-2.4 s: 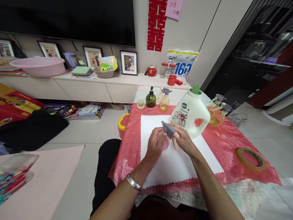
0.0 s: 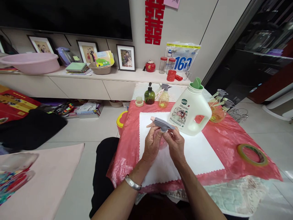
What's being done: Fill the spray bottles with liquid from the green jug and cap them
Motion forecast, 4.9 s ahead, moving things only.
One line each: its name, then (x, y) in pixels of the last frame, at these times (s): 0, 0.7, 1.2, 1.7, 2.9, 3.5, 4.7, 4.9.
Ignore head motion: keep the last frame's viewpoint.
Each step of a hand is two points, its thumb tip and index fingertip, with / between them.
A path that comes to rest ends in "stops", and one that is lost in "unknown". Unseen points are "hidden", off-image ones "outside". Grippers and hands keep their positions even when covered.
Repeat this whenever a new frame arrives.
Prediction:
left hand: (161, 130)/(162, 128) (160, 130)/(163, 127) (167, 132)/(161, 127) (166, 132)/(163, 129) (165, 132)/(166, 130) (161, 131)/(164, 129) (166, 133)/(162, 129) (165, 133)/(163, 129)

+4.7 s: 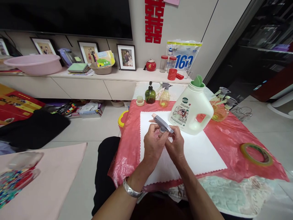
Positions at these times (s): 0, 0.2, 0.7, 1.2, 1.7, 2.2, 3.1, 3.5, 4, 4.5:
pink spray bottle with grey trigger head: (163, 133) (163, 133) (163, 133) (163, 134) (163, 133) (162, 136) (176, 146) (218, 139) (233, 120) (230, 124)
left hand: (166, 132)/(162, 128) (166, 132)/(164, 128) (162, 131)/(164, 128) (160, 129)/(163, 124) (160, 130)/(156, 121) (159, 143)/(154, 130) (175, 159)/(163, 137) (165, 154)/(168, 144) (158, 152)/(160, 144) (157, 152)/(158, 144)
right hand: (163, 134)/(165, 130) (167, 133)/(163, 127) (166, 133)/(164, 128) (163, 133)/(161, 127) (160, 132)/(162, 129) (155, 142)/(160, 129) (171, 155)/(184, 134) (210, 140)/(223, 130) (226, 118)/(237, 115) (236, 127)/(246, 124)

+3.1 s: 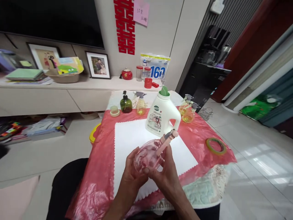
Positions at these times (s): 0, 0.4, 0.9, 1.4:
pink spray bottle with grey trigger head: (150, 156) (187, 140) (198, 121) (197, 124)
left hand: (149, 171)/(139, 149) (142, 166)/(145, 154) (135, 166)/(138, 156) (134, 166)/(135, 156)
right hand: (144, 168)/(157, 141) (180, 143)/(190, 131) (193, 120)/(200, 116) (200, 126)/(207, 123)

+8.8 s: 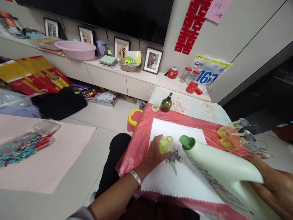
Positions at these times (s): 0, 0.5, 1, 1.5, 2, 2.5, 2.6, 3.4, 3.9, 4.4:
pale green detergent jug: (227, 174) (222, 171) (220, 168) (220, 166) (220, 165) (220, 164) (220, 164) (222, 165) (222, 165) hidden
right hand: (249, 175)/(242, 163) (246, 171)/(233, 155) (242, 167)/(229, 151) unknown

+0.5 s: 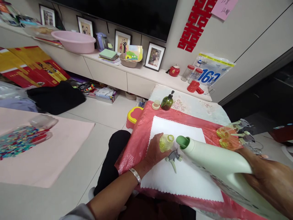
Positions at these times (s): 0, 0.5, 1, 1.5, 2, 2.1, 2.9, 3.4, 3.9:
pale green detergent jug: (222, 171) (220, 168) (220, 167) (220, 165) (220, 164) (220, 164) (222, 165) (222, 165) hidden

